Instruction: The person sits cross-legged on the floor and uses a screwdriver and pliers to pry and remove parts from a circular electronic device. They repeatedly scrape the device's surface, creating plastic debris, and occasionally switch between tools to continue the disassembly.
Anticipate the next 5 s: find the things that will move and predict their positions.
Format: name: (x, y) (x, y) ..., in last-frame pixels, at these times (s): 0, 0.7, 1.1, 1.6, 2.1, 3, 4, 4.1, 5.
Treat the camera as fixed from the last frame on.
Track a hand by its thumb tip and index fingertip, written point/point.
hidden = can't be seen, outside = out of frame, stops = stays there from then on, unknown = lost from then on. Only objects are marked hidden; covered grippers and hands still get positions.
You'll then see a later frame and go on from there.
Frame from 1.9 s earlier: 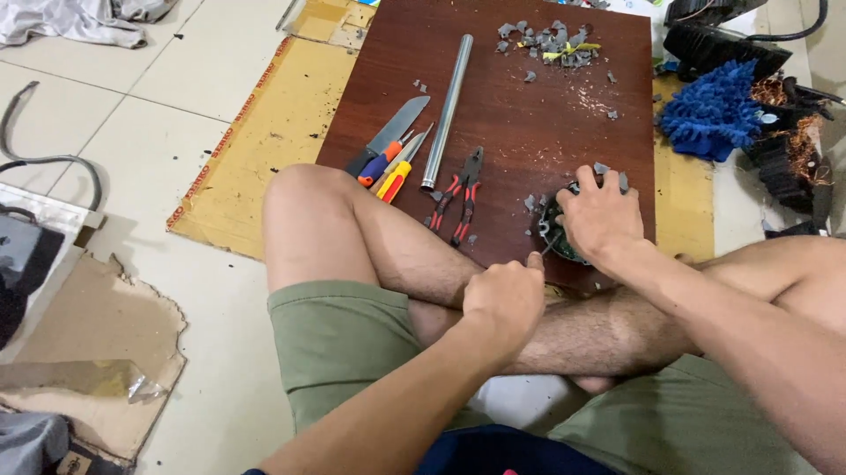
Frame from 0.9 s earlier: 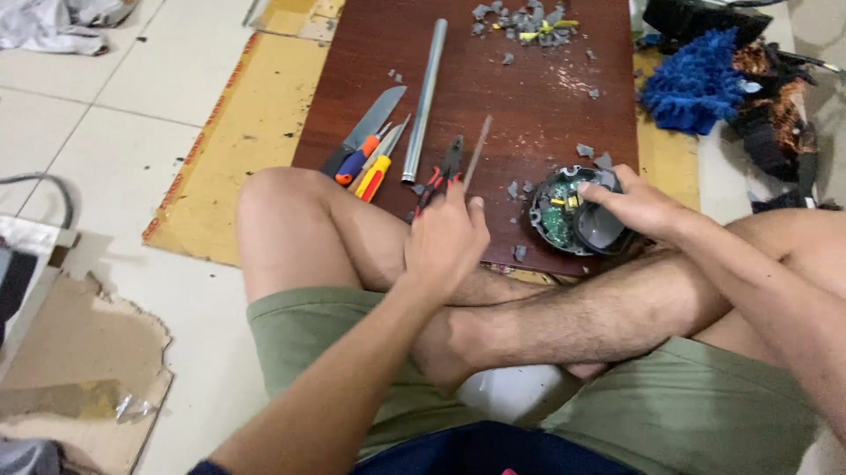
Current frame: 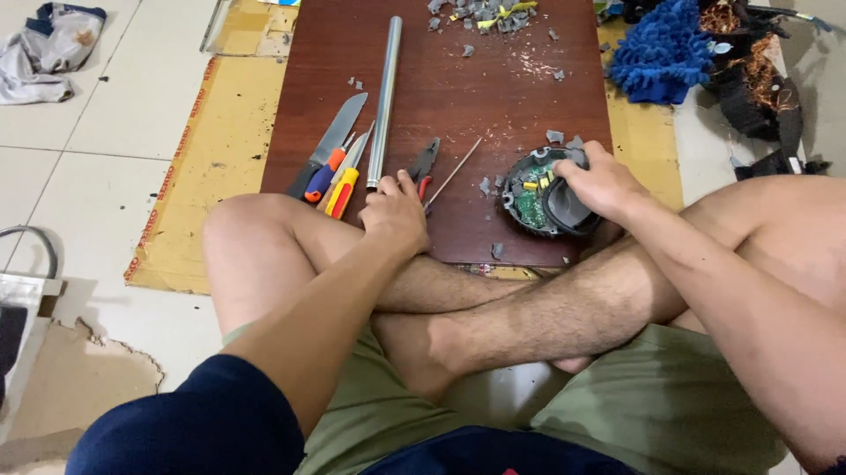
round black device with green circuit board: (550, 193) (549, 200) (550, 203) (549, 209) (547, 213) (552, 226) (552, 222) (552, 222) (547, 202)
red and black pliers: (419, 174) (424, 174) (472, 185) (491, 201) (492, 223) (488, 237) (441, 226) (438, 226) (409, 183)
left hand: (406, 203)/(399, 172) (416, 192)/(401, 190) (444, 184)/(445, 187) (465, 191)/(455, 184) (469, 215)/(459, 219) (493, 262)/(490, 268) (446, 233)/(457, 230) (445, 233)/(456, 230) (461, 234)/(448, 210)
right hand: (555, 167)/(575, 158) (549, 179)/(573, 168) (552, 176)/(564, 177) (541, 179)/(553, 182) (546, 181)/(556, 178) (553, 207)/(532, 179) (778, 6)/(750, 6) (776, 3)/(738, 25) (542, 195)/(572, 165)

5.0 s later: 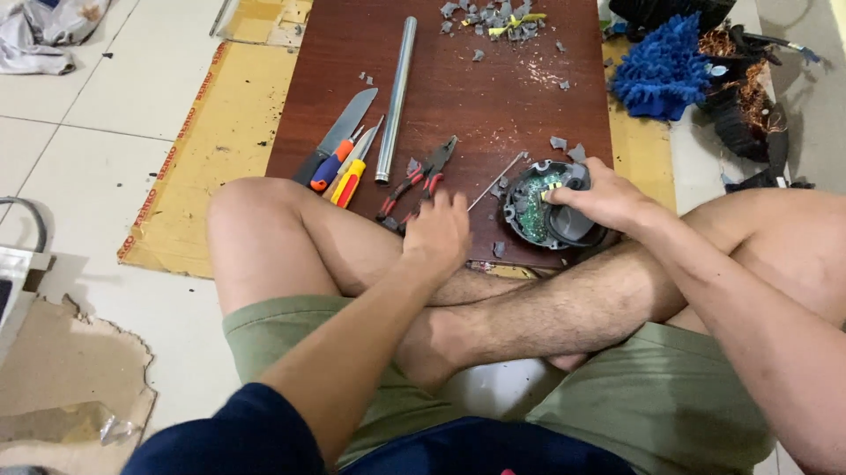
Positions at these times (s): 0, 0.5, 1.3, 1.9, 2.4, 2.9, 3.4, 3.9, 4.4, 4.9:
round black device with green circuit board: (553, 206) (551, 119) (561, 132) (557, 184) (550, 188) (544, 179) (548, 181) (553, 178) (557, 187) (558, 184)
long screwdriver with dark blue handle: (477, 201) (427, 183) (420, 199) (443, 264) (436, 263) (450, 259) (472, 244) (480, 243) (488, 241) (496, 240)
left hand: (464, 235)/(453, 211) (439, 193)/(447, 206) (447, 220)/(450, 206) (474, 267)/(487, 254) (462, 263)/(482, 255) (473, 261)/(494, 256) (488, 253)/(497, 253) (550, 217)/(545, 225) (514, 252)/(509, 248) (513, 263)/(517, 269)
right hand: (546, 200)/(574, 174) (569, 125)/(596, 99) (592, 135)/(604, 111) (538, 186)/(569, 143) (557, 204)/(574, 147) (557, 198)/(576, 132) (555, 200)/(572, 136) (567, 194)/(582, 142) (561, 197)/(589, 159) (540, 175)/(571, 148)

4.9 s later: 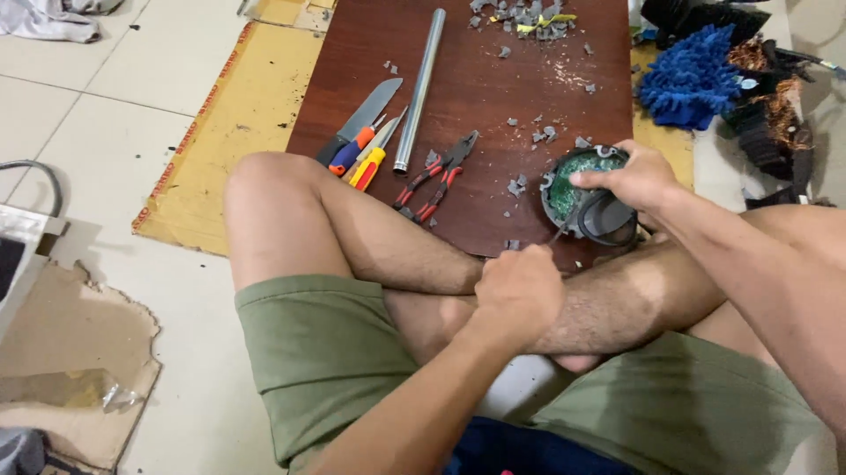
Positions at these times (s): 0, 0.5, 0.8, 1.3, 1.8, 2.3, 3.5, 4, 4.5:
round black device with green circuit board: (588, 193) (604, 194) (597, 195) (589, 197) (591, 201) (587, 195) (575, 195) (577, 199) (576, 205)
long screwdriver with dark blue handle: (551, 243) (564, 250) (540, 233) (527, 237) (536, 234) (545, 232) hidden (528, 240) (520, 243)
left hand: (541, 268)/(541, 275) (565, 259)/(577, 265) (538, 244)/(540, 248) (517, 244)/(526, 243) (550, 258)/(548, 262) (543, 258)/(540, 258) (547, 272)/(544, 268) (522, 265)/(527, 250) (509, 279)/(512, 254)
right hand: (566, 183)/(598, 159) (587, 177)/(626, 167) (582, 175)/(628, 172) (574, 182)/(617, 166) (574, 186)/(611, 169) (575, 181)/(615, 164) (564, 182)/(597, 165) (573, 176)/(609, 170) (576, 184)/(611, 177)

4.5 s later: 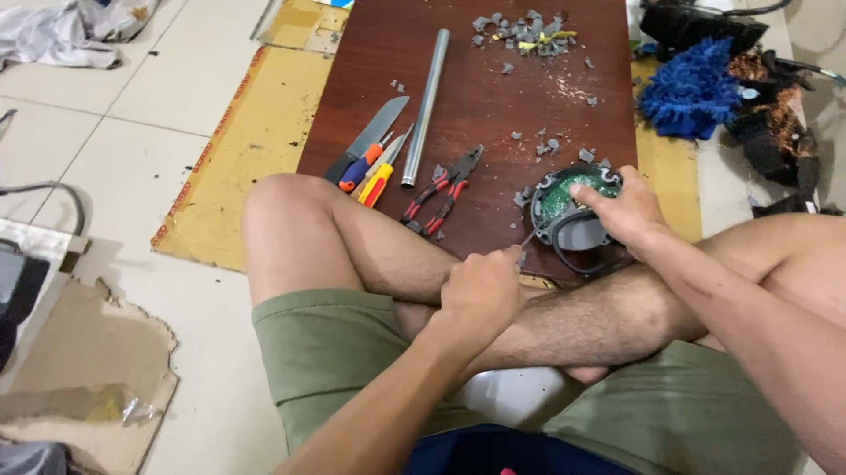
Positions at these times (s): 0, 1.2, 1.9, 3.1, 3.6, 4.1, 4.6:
round black device with green circuit board: (579, 208) (573, 212) (575, 212) (569, 200) (586, 209) (580, 193) (582, 192)
long screwdriver with dark blue handle: (522, 247) (501, 229) (513, 227) (515, 245) (558, 276) (538, 243) (559, 239)
left hand: (512, 282)/(515, 257) (489, 249)/(506, 238) (505, 248)/(517, 238) (501, 260)/(522, 249) (544, 289)/(563, 283) (530, 257)/(544, 244) (550, 279)/(551, 249)
right hand: (579, 188)/(614, 180) (569, 187)/(582, 169) (586, 181)/(589, 172) (560, 187)/(591, 162) (585, 221)/(614, 170) (577, 196)/(602, 160) (585, 193)/(608, 173)

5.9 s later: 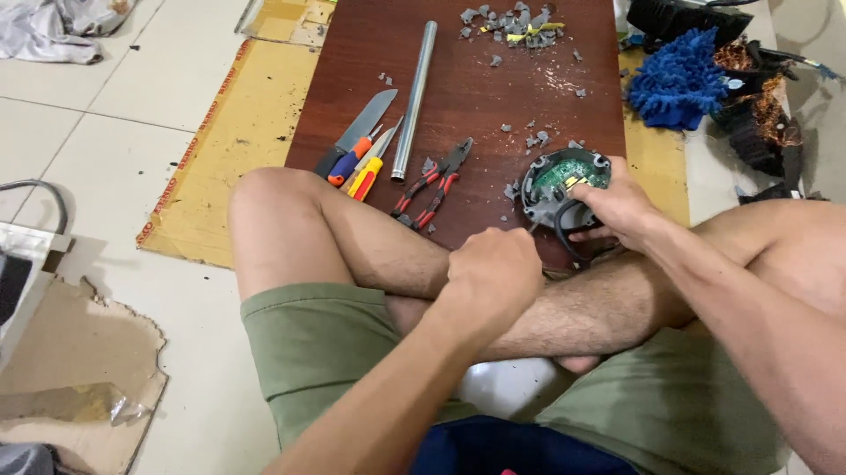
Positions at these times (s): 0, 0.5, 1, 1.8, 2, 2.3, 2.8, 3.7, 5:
round black device with green circuit board: (567, 190) (572, 188) (552, 203) (556, 200) (558, 196) (563, 197) (560, 197) (558, 198) (562, 191)
long screwdriver with dark blue handle: (531, 231) (552, 240) (514, 233) (502, 252) (509, 255) (519, 247) (507, 255) (525, 249) (481, 235)
left hand: (508, 256)/(512, 261) (557, 281)/(544, 250) (509, 257)/(517, 237) (480, 287)/(492, 254) (503, 279)/(523, 258) (509, 282)/(517, 253) (486, 274)/(510, 260) (514, 282)/(525, 258) (475, 243)/(476, 227)
right hand: (567, 193)/(596, 165) (571, 190)/(598, 164) (551, 202)/(578, 177) (557, 203)/(580, 180) (558, 199)/(583, 176) (564, 197)/(593, 175) (563, 198)/(587, 168) (563, 194)/(581, 169) (569, 189)/(590, 164)

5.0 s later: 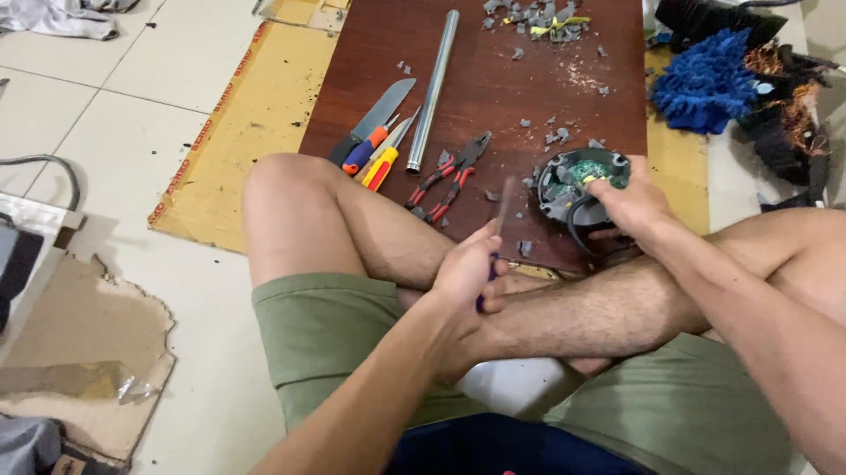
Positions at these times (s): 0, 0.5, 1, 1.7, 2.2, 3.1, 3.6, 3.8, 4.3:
round black device with green circuit board: (584, 189) (585, 190) (600, 189) (608, 184) (596, 190) (597, 192) (598, 186) (601, 187) (615, 167)
long screwdriver with dark blue handle: (498, 230) (538, 233) (554, 243) (563, 226) (542, 219) (550, 239) (541, 245) (538, 229) (519, 237)
left hand: (492, 237)/(493, 222) (510, 256)/(514, 269) (547, 280)/(548, 253) (559, 251)/(551, 238) (535, 244)/(541, 225) (537, 266)/(544, 238) (535, 258)/(538, 247) (521, 255)/(526, 246) (518, 250)/(522, 239)
right hand: (592, 187)/(615, 162) (575, 191)/(606, 165) (598, 184)/(632, 166) (621, 182)/(648, 168) (604, 186)/(636, 166) (594, 185)/(630, 167) (599, 185)/(631, 163) (600, 186)/(631, 161) (616, 170)/(660, 150)

